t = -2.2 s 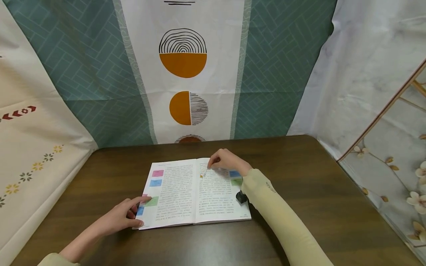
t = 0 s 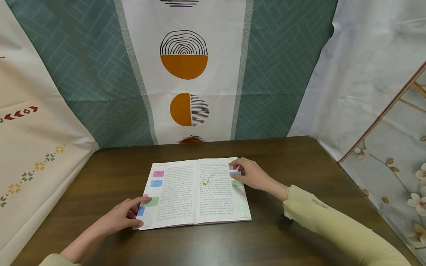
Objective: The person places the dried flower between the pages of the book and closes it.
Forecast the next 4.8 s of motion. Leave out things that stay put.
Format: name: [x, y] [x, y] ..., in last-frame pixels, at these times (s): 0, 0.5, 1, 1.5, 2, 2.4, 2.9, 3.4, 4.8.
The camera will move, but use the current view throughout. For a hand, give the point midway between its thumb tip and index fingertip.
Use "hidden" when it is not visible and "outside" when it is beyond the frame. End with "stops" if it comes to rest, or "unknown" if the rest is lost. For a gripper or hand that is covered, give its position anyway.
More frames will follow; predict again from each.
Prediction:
illustrated book with colored tabs: [196, 194] [196, 194] [196, 194] [195, 193] [195, 193] [195, 193] [194, 191] [195, 189] [216, 188]
left hand: [145, 213] [143, 213] [142, 210] [145, 203] [147, 204] [145, 199] [144, 188] [152, 172] [200, 151]
right hand: [229, 171] [244, 194] [244, 202] stops

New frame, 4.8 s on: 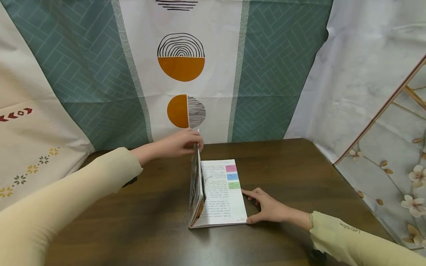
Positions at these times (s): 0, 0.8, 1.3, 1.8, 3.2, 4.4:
left hand: [196, 153] [229, 168] [236, 177] [237, 181] stops

